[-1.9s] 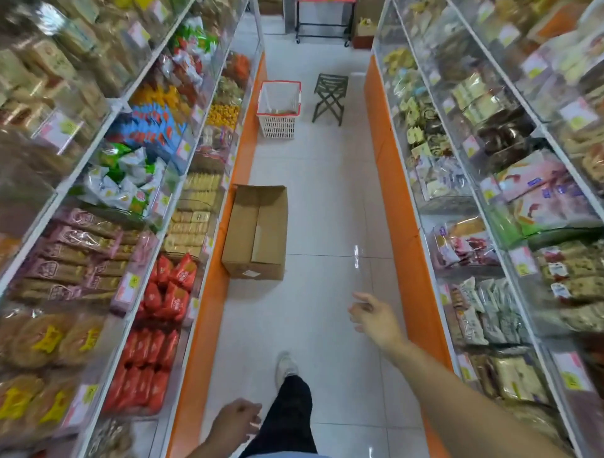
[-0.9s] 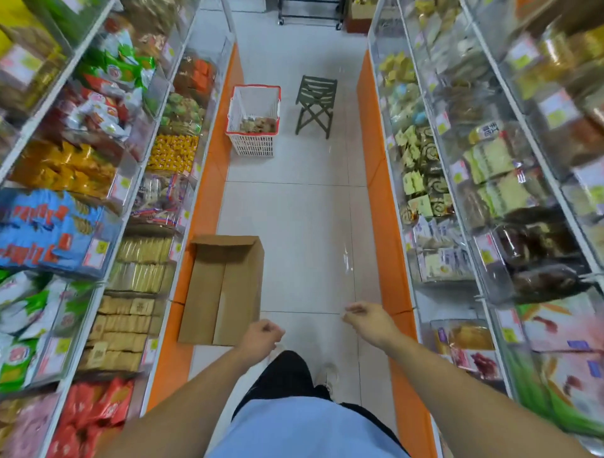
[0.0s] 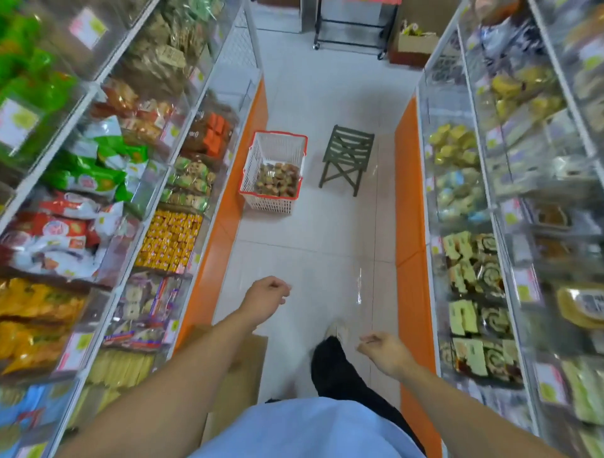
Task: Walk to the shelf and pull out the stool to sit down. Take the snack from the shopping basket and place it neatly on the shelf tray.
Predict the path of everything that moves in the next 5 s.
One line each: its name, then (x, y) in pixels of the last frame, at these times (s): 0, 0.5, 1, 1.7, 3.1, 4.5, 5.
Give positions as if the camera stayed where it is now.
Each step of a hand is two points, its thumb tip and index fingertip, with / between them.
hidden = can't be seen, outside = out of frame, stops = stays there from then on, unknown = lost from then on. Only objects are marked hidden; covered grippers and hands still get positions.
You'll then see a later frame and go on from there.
handful of small wrapped snacks: hidden hidden hidden hidden hidden (274, 164) (271, 147)
left hand: (285, 290)/(288, 292) (290, 215)/(292, 221) (280, 148)/(280, 154) (312, 92)/(314, 96) (287, 159)/(288, 162) (279, 162)/(266, 166) (271, 147)/(271, 146)
right hand: (358, 345)/(362, 342) (344, 205)/(348, 206) (314, 116)/(317, 120) (348, 86)/(351, 89) (294, 147)/(291, 152) (284, 164)/(269, 164) (278, 149)/(271, 150)

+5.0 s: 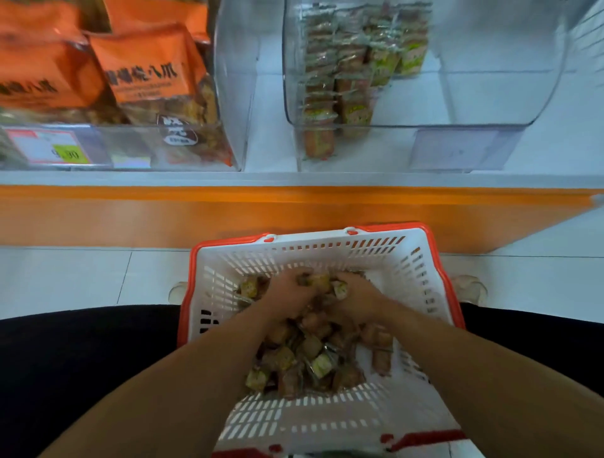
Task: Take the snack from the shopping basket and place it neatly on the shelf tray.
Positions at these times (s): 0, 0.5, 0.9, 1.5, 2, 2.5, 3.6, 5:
handful of small wrapped snacks: (321, 286) (367, 213) (355, 86) (338, 43) (369, 14) (354, 97) (351, 64) (401, 83)
left hand: (326, 287)/(324, 285) (347, 205)/(362, 206) (357, 33)/(363, 47) outside outside (391, 72)/(371, 43) (402, 28)/outside (313, 60)/outside
right hand: (316, 311)/(315, 288) (363, 253)/(360, 173) (365, 62)/outside (383, 16)/(349, 4) outside (380, 105)/(394, 35) (373, 24)/(354, 14) (403, 109)/(397, 66)

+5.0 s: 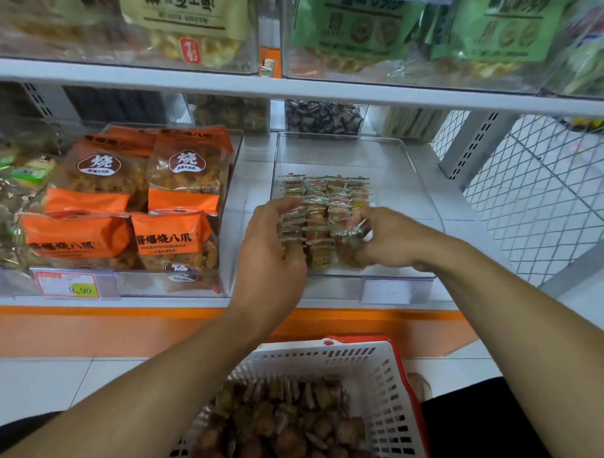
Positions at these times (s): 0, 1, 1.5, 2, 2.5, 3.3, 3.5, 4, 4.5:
handful of small wrapped snacks: (351, 236) (329, 254) (329, 254) (329, 254) (329, 254) (329, 254) (329, 254) hidden hidden
handful of small wrapped snacks: hidden hidden outside outside (289, 456) (298, 407) (301, 360) (308, 289) (316, 276)
left hand: (289, 240)/(301, 196) (285, 310)/(284, 301) outside/(271, 438) outside/(273, 433) outside/(283, 439) (285, 424)/(283, 407) (291, 399)/(307, 376) (316, 301)/(321, 278) (313, 311)/(318, 270)
right hand: (352, 261)/(346, 232) (312, 345)/(320, 336) outside/(302, 428) outside/(287, 421) outside/(293, 435) (322, 421)/(305, 396) (309, 369)/(294, 329) (301, 280)/(304, 246) (334, 258)/(319, 228)

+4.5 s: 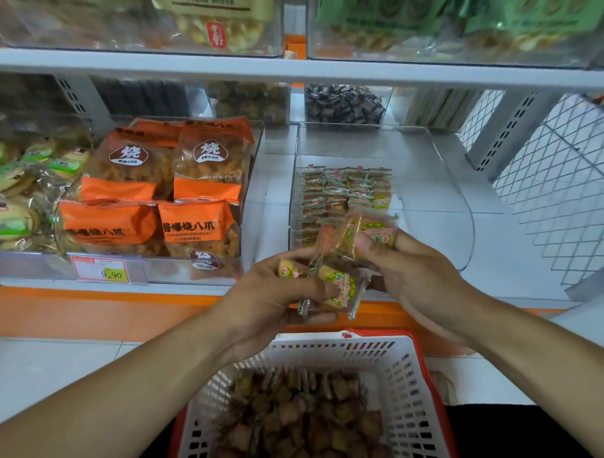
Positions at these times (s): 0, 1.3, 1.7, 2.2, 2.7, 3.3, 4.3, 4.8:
handful of small wrapped snacks: (338, 264) (344, 267) (341, 267) (338, 267) (329, 238) (321, 231) (326, 243) (332, 226)
left hand: (335, 299)/(339, 259) (362, 277)/(349, 242) (363, 279)/(350, 245) (358, 278)/(344, 245) (359, 239)/(331, 210) (341, 238)/(322, 190) (311, 206)/(283, 168) (299, 197)/(328, 193)
right hand: (357, 245)/(341, 217) (388, 221)/(393, 194) (392, 218)/(396, 181) (368, 233)/(377, 233) (352, 254)/(332, 229) (357, 250)/(334, 224) (314, 268)/(293, 222) (332, 249)/(320, 212)

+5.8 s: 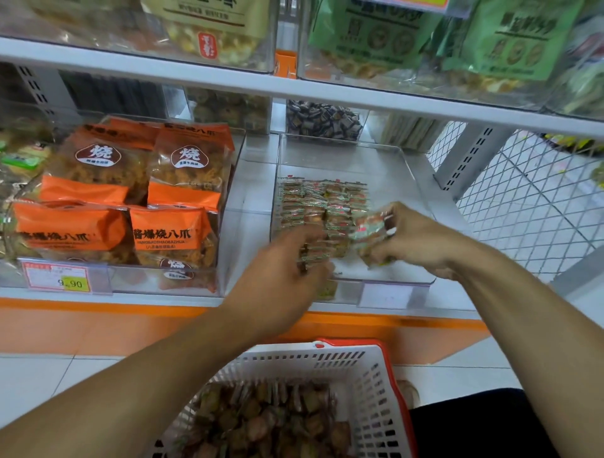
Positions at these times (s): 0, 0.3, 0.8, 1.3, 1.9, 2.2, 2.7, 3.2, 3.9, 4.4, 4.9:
handful of small wrapped snacks: (368, 234) (350, 254) (348, 253) (346, 266) (346, 266) (346, 266) (346, 266) (346, 266) hidden hidden hidden
handful of small wrapped snacks: hidden hidden hidden hidden outside outside outside (310, 354) (302, 330) (310, 314) (314, 301)
left hand: (333, 258)/(329, 225) (334, 303)/(338, 258) (332, 296)/(332, 260) outside/(263, 421) outside/(285, 440) outside/(281, 449) outside/(275, 451) (290, 363)/(316, 337) (299, 262)/(337, 296) (293, 265)/(311, 283) (289, 258)/(316, 280)
right hand: (373, 265)/(363, 230) (353, 280)/(349, 254) (354, 280)/(348, 239) (322, 436)/(309, 431) outside outside outside/(291, 447) (312, 366)/(297, 309) (302, 338)/(292, 267) (314, 318)/(314, 270) (337, 272)/(339, 244)

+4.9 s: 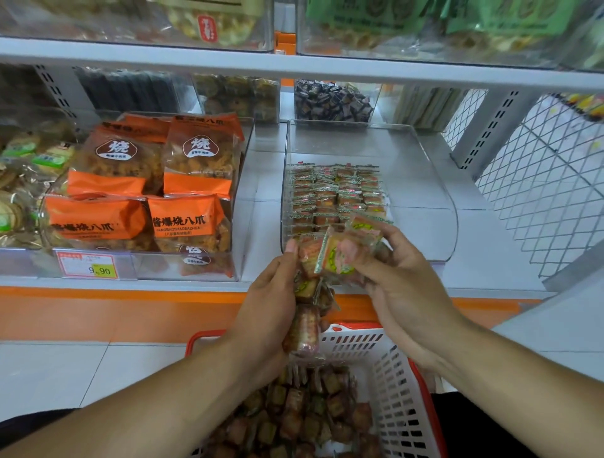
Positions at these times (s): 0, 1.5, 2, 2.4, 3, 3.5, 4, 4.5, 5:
handful of small wrapped snacks: (326, 279) (315, 278) (313, 276) (312, 274) (319, 263) (321, 260) (320, 261) stops
left hand: (299, 238)/(327, 259) (306, 241)/(315, 253) (304, 244)/(307, 247) (301, 240)/(307, 247) (332, 229)/(335, 234) (334, 221)/(330, 226) (332, 222)/(328, 227) (332, 224)/(329, 231) (333, 224)/(330, 232)
right hand: (345, 247)/(348, 222) (330, 267)/(346, 214) (337, 260)/(346, 235) (344, 266)/(334, 219) (375, 229)/(376, 211) (382, 235)/(374, 214) (382, 233)/(383, 203) (381, 237)/(386, 209) (371, 229)/(390, 195)

